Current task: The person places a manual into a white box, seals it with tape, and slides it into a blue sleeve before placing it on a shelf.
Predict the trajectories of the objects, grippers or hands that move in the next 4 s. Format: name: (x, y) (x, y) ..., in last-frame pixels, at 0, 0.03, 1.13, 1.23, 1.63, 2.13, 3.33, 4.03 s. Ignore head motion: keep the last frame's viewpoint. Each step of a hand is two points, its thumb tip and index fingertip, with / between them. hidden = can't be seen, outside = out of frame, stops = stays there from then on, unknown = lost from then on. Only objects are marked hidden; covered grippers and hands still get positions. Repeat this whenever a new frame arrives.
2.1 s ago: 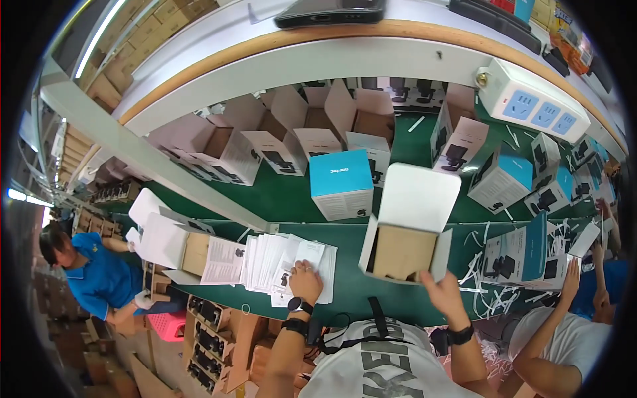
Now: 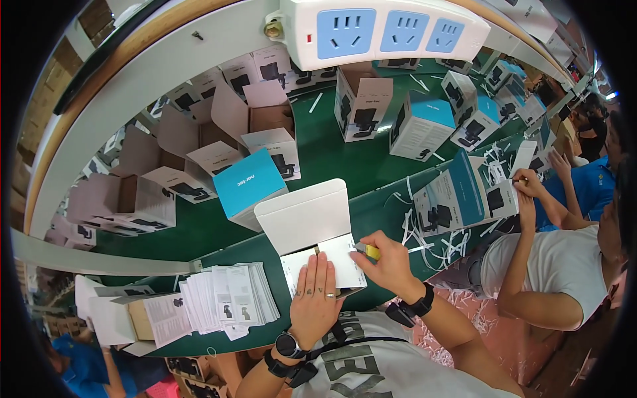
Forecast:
white product box with blue lid: (318, 261) (319, 261) (324, 259) (324, 259) (326, 256) (324, 258) (329, 252) (315, 280)
yellow utility knife: (367, 251) (367, 252) hidden hidden (295, 257) (303, 279) (295, 257) hidden
left hand: (343, 297)/(330, 263) (343, 298)/(331, 263) (338, 308)/(341, 285) (338, 309)/(342, 288) (330, 307)/(335, 289) (327, 311)/(332, 294) (334, 309)/(342, 284) (329, 313)/(327, 286)
right hand: (357, 254)/(366, 245) (355, 257)/(364, 247) (297, 264)/(299, 260) (295, 271)/(296, 267) (290, 265)/(293, 250) (295, 282)/(291, 272) (299, 260)/(299, 253) (366, 282)/(348, 272)

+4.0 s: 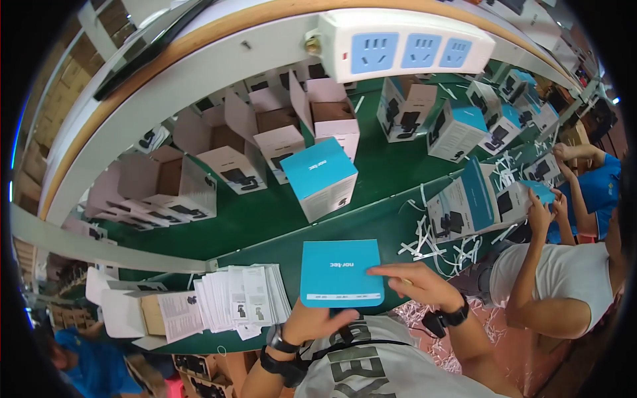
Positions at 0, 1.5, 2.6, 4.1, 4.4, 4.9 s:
white product box with blue lid: (341, 273) (359, 251) (369, 255) (415, 155) (430, 136) (439, 146)
white product box with blue lid: (333, 117) (333, 117) (333, 117) (333, 117) (333, 117) (373, 135)
yellow utility knife: hidden (403, 284) (387, 284) hidden hidden hidden
left hand: (352, 306)/(353, 279) (335, 289)/(329, 266) (355, 286)/(338, 240) (398, 169)/(387, 170) (418, 154)/(402, 151) (348, 121)/(346, 118)
right hand: (391, 274)/(374, 265) (381, 282)/(387, 265) (375, 286)/(376, 270) (429, 275)/(424, 278) (438, 278)/(431, 283) (418, 280)/(413, 282)

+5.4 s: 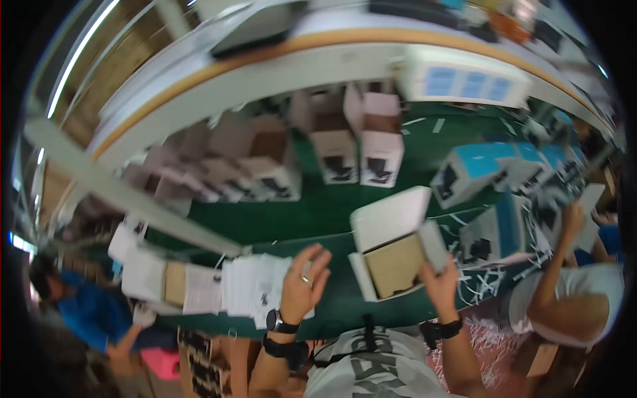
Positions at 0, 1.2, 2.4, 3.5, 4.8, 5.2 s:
white product box with blue lid: (395, 259) (376, 269) (381, 256) (378, 256) (385, 255) (382, 266)
yellow utility knife: hidden (418, 309) (416, 262) (443, 295) (453, 259) (412, 265)
folded paper manual: (274, 284) (329, 289) hidden hidden hidden hidden
left hand: (322, 276)/(332, 264) (337, 296)/(322, 284) (391, 296)/(396, 263) (387, 296)/(394, 264) (379, 298)/(394, 275) (375, 297)/(379, 275)
right hand: (425, 267)/(435, 254) (414, 312)/(412, 307) (407, 266)/(413, 250) (434, 306)/(441, 294) (441, 254)/(443, 245) (419, 266)/(408, 246)

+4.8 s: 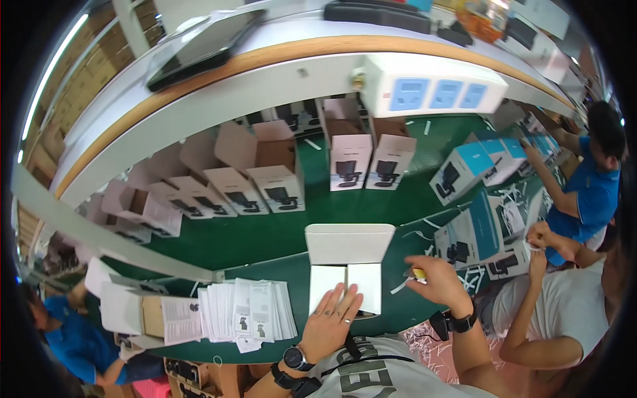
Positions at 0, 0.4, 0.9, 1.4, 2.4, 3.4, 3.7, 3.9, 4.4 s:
white product box with blue lid: (345, 282) (343, 295) (340, 298) (341, 290) (346, 286) (351, 280) (378, 240) (419, 176) (427, 177)
yellow utility knife: (417, 274) (375, 288) (314, 303) (358, 304) (387, 317) hidden hidden hidden hidden
left hand: (348, 322)/(359, 298) (344, 323)/(343, 301) (339, 324)/(337, 310) (338, 318)/(327, 297) (350, 323)/(344, 291) (334, 317)/(341, 281) (363, 271)/(366, 233) (403, 206)/(408, 175) (387, 159)/(387, 149)
right hand: (404, 271)/(404, 261) (382, 287)/(367, 269) (310, 310)/(308, 303) (360, 312)/(360, 303) (377, 314)/(371, 302) (370, 300)/(369, 284) (405, 276)/(404, 266) (413, 298)/(407, 298) (402, 315)/(396, 317)

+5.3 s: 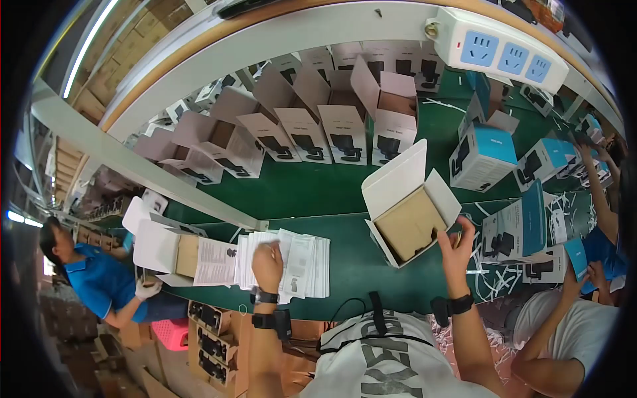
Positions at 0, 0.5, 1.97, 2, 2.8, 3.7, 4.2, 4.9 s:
white product box with blue lid: (410, 219) (401, 238) stops
yellow utility knife: hidden (448, 286) hidden hidden (416, 297) (436, 234) (447, 234) (456, 294)
left hand: (283, 248)/(280, 243) (305, 259)/(298, 255) (397, 311)/(395, 305) (396, 311)/(393, 305) (399, 297)/(396, 294) (399, 279)/(410, 244) unknown
right hand: (441, 232)/(452, 227) (436, 286)/(438, 277) (403, 314)/(399, 304) (403, 314)/(398, 305) (411, 303)/(406, 298) (437, 242)/(439, 235) (441, 234)/(444, 228) (445, 302)/(451, 292)

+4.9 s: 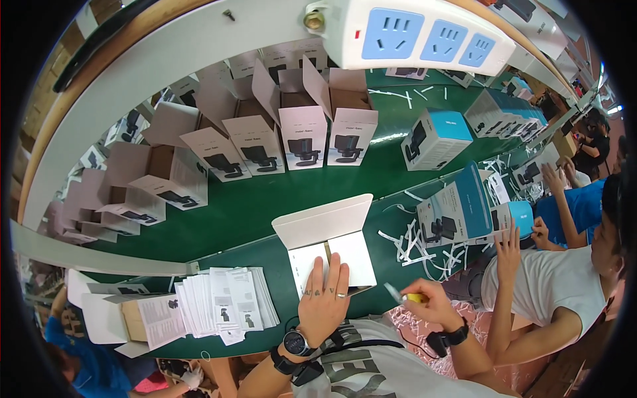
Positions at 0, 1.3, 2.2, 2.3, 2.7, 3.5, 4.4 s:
white product box with blue lid: (330, 261) (332, 262) (324, 289) (328, 289) (329, 289) (342, 272) (342, 267)
yellow utility knife: (410, 297) (354, 283) (339, 289) (314, 288) (343, 293) (389, 300) hidden
left hand: (342, 293)/(343, 266) (336, 312)/(345, 288) (325, 314)/(326, 296) (324, 316)/(325, 300) (323, 322)/(325, 302) (328, 306)/(324, 284) (352, 298)/(339, 246)
right hand: (402, 307)/(404, 296) (350, 289)/(348, 276) (334, 297)/(328, 289) (311, 299)/(308, 291) (310, 320)/(307, 311) (371, 296)/(375, 279) (364, 296)/(367, 286)

